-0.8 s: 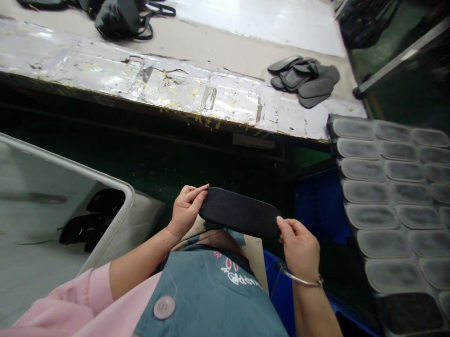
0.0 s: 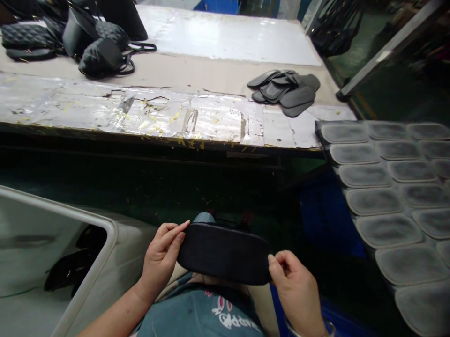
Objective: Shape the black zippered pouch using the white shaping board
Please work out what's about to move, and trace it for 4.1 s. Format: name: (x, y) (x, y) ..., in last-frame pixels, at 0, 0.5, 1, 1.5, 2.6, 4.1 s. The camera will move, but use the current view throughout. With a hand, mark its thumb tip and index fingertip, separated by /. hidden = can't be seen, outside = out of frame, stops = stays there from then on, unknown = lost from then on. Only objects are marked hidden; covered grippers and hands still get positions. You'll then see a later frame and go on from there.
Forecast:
right hand: (268, 256)/(273, 272) (271, 258)/(275, 265) (271, 257)/(274, 264) (203, 294)/(203, 256) unknown

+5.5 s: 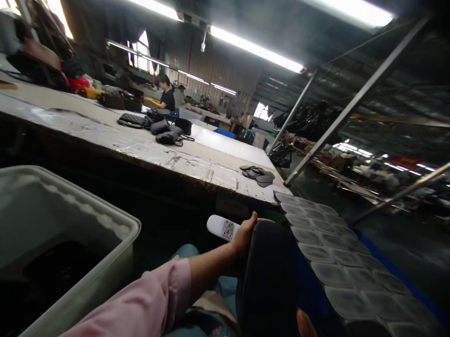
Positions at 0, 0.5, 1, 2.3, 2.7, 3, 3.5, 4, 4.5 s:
black zippered pouch: (269, 279) (207, 278) (218, 261) (221, 260) (219, 268) (219, 266) (217, 267) (214, 273) (215, 256)
left hand: (256, 210)/(272, 223) (205, 220)/(219, 218) (209, 232)/(223, 216) (225, 245)/(233, 219) (221, 246)/(237, 223) (217, 240)/(236, 221) (222, 238)/(235, 224) (226, 234)/(231, 223) (214, 227)/(221, 219)

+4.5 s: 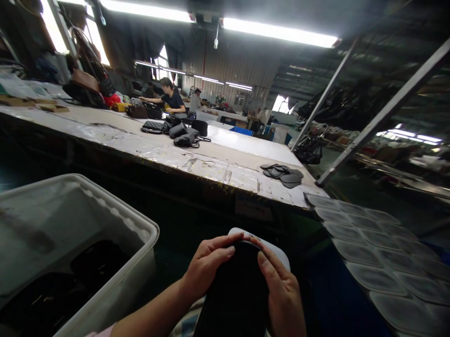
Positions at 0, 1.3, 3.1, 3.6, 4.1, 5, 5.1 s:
black zippered pouch: (238, 290) (198, 276) (185, 285) (189, 287) (194, 286) (199, 285) (199, 285)
left hand: (236, 248)/(243, 235) (181, 237)/(179, 231) (152, 289)/(148, 273) (148, 304)/(147, 292) (170, 331)/(170, 291) (178, 336)/(181, 313) outside/(181, 314)

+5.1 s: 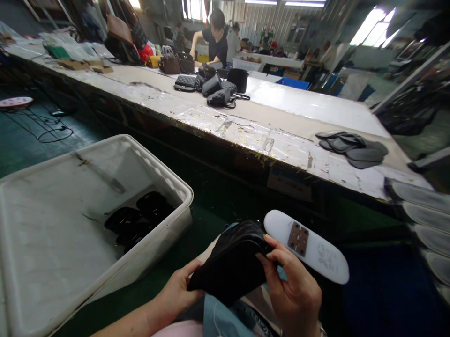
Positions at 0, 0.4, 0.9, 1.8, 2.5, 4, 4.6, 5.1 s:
black zippered pouch: (231, 262) (230, 262) (232, 262) (230, 262) (233, 262) (224, 255) (230, 258) (232, 261)
left hand: (209, 297)/(211, 277) (208, 299)/(210, 277) (206, 302)/(207, 274) (206, 301)/(210, 270) (210, 296)/(213, 270) (222, 258)/(233, 240) (244, 262)/(248, 230) (247, 271)/(258, 235)
right hand: (266, 260)/(266, 259) (262, 256)/(266, 257) (258, 278)/(268, 261) (265, 283)/(261, 279) (264, 276)/(278, 248) (223, 267)/(234, 237) (258, 254)/(256, 237) (256, 265)/(247, 261)

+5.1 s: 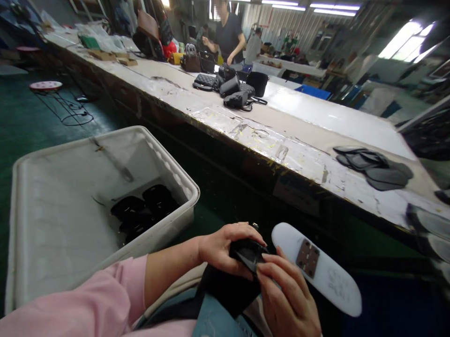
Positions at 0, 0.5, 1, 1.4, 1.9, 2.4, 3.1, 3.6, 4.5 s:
black zippered pouch: (238, 271) (239, 274) (241, 276) (241, 278) (243, 275) (250, 271) (249, 268) (244, 270) (238, 272)
left hand: (254, 285)/(268, 248) (256, 279)/(271, 249) (255, 270)/(267, 248) (254, 263)/(263, 249) (258, 259)/(258, 252) (254, 261)/(262, 254) (256, 263)/(259, 263) (259, 256)/(264, 245) (247, 231)/(255, 227)
right hand: (262, 280)/(254, 275) (264, 263)/(265, 262) (264, 263)/(267, 264) (264, 264)/(265, 255) (269, 264)/(266, 255) (271, 261)/(272, 257) (271, 264)/(272, 259) (267, 260)/(269, 256) (265, 248)/(263, 242)

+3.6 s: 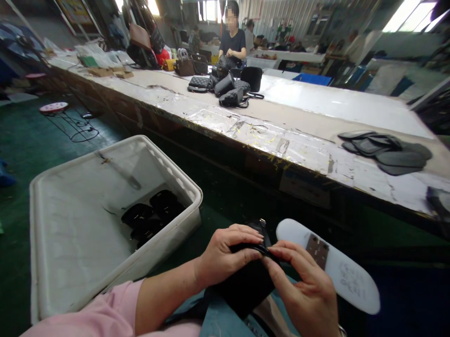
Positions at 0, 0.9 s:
left hand: (260, 256)/(265, 244) (246, 231)/(256, 226)
right hand: (269, 260)/(271, 255) (267, 247)/(265, 241)

